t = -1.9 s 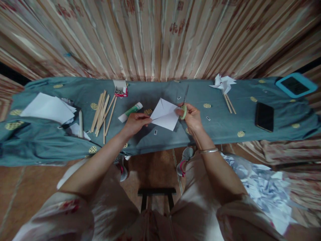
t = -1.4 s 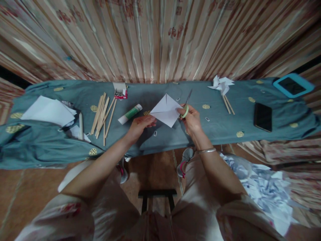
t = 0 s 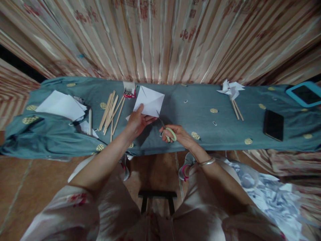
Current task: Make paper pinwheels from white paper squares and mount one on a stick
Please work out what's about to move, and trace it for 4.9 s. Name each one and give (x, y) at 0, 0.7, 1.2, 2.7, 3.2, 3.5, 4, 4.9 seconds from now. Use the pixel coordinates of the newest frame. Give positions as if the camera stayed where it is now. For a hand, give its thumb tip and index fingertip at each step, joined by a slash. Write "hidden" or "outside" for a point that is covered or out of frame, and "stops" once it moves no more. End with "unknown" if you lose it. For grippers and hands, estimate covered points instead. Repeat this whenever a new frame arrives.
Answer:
white paper square with diagonal slits: (149, 102) (151, 103) (151, 103) (151, 103) (150, 103) (151, 103) (154, 106) (155, 107)
left hand: (144, 102)/(150, 105) (146, 103)/(151, 106) (146, 103)/(152, 108) (145, 104)/(151, 106) (145, 104)/(151, 106) (146, 105)/(152, 107) (149, 108)/(153, 112) (150, 108)/(153, 112)

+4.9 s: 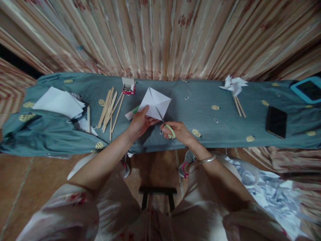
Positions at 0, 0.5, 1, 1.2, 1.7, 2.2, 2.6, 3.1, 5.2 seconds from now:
white paper square with diagonal slits: (155, 104) (155, 104) (154, 104) (155, 104) (153, 103) (147, 100) (155, 108) (162, 117) (154, 101)
scissors with light green handles: (166, 125) (166, 124) (165, 124) (165, 124) (166, 125) (171, 128) (180, 119) (184, 115) (174, 123)
left hand: (150, 104)/(153, 109) (149, 106)/(154, 109) (150, 105)/(154, 109) (150, 106)/(154, 109) (148, 103)/(152, 106) (141, 102)/(146, 101) (149, 108)/(150, 109) (157, 114)/(157, 115) (157, 110)/(154, 109)
right hand: (160, 130)/(161, 130) (160, 130)/(161, 130) (159, 131)/(162, 130) (159, 131)/(162, 130) (160, 131)/(162, 131) (166, 132)/(166, 133) (175, 121)/(174, 123) (174, 119)/(178, 117) (165, 127)/(166, 125)

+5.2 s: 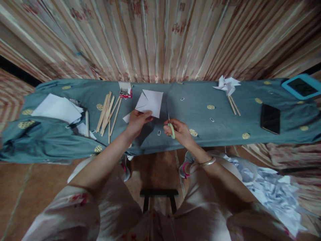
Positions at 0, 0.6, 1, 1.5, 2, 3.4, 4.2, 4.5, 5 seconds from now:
white paper square with diagonal slits: (150, 104) (151, 100) (152, 100) (153, 101) (153, 102) (155, 104) (157, 105) stops
left hand: (154, 112)/(151, 111) (155, 112)/(151, 111) (156, 112)/(151, 111) (156, 112)/(152, 111) (156, 112)/(151, 114) (157, 114)/(154, 113) (159, 116)/(156, 115) stops
right hand: (162, 128)/(163, 126) (159, 133)/(161, 134) (160, 133)/(161, 134) (160, 132)/(161, 133) (159, 134)/(161, 135) (159, 134)/(161, 134) stops

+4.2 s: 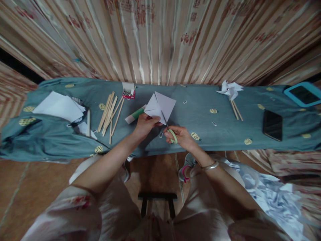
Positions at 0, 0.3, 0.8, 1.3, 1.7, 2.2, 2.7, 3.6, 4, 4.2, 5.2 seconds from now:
white paper square with diagonal slits: (160, 107) (161, 107) (161, 108) (161, 108) (160, 108) (160, 107) (155, 103) (166, 119) stops
scissors with light green handles: (169, 129) (169, 128) (169, 129) (169, 129) (169, 129) (169, 128) (170, 131) (190, 119) (193, 120) (193, 119) (190, 118)
green and white glue stick: (137, 114) (137, 114) (137, 114) (137, 114) (137, 114) (137, 114) (137, 114) (137, 114) (137, 114) (137, 114) (148, 102)
white glue stick cap: (129, 119) (129, 119) (129, 119) (129, 119) (129, 119) (129, 119) (129, 119) (129, 119) (129, 119) (129, 119) (139, 120)
left hand: (162, 118)/(159, 117) (162, 118)/(159, 117) (163, 119)/(161, 117) (164, 119)/(161, 117) (164, 119)/(161, 118) (164, 119)/(161, 118) (159, 113)/(154, 112) (165, 124)/(162, 121) (160, 123)/(158, 117) (155, 118)/(153, 111) (147, 113)/(144, 112)
right hand: (164, 135)/(164, 134) (163, 136)/(164, 134) (164, 135)/(164, 134) (163, 135)/(164, 134) (163, 135)/(165, 135) (163, 136)/(165, 134) (164, 137)/(168, 133) (190, 124)/(194, 121) (195, 123)/(198, 121) (195, 124)/(197, 121) (192, 122)/(194, 121)

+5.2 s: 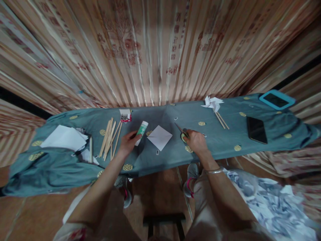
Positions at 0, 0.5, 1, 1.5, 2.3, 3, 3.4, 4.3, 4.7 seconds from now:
green and white glue stick: (141, 131) (152, 130) (163, 134) (171, 128) (169, 128) (164, 127) (162, 128) (159, 128) (158, 128)
white glue stick cap: (137, 142) (148, 141) (154, 144) (144, 138) stops
left hand: (143, 135)/(141, 133) (152, 132)/(152, 134) (160, 133)/(161, 138) (149, 135)/(152, 134) (163, 150)/(165, 141) (165, 153)/(164, 143) stops
right hand: (185, 137)/(186, 135) (180, 132)/(180, 131) (161, 138)/(160, 136) (173, 127)/(170, 131) (173, 130)/(174, 130) (164, 131)/(166, 129) (161, 133)/(163, 131) (159, 133)/(165, 134) (158, 133)/(164, 134)

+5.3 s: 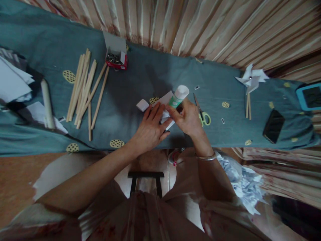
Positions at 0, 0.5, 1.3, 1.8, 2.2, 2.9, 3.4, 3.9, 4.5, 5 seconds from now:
green and white glue stick: (177, 98) (178, 100) (182, 101) (185, 99) (184, 96) (179, 97) (179, 100) (182, 99) (206, 96) (201, 103)
left hand: (168, 132)/(173, 118) (168, 132)/(173, 118) (167, 133)/(173, 119) (168, 132)/(172, 120) (167, 132)/(172, 120) (167, 132)/(174, 119) (167, 132)/(173, 119) (167, 132)/(172, 120) (160, 120)/(162, 102) (148, 110)/(148, 101)
right hand: (164, 106)/(172, 107) (166, 109)/(172, 109) (170, 108)/(178, 110) (172, 105)/(179, 108) (171, 103)/(178, 107) (166, 104)/(175, 108) (166, 108)/(174, 110) (169, 106)/(177, 109) (210, 88)/(195, 96) (204, 97)/(190, 105)

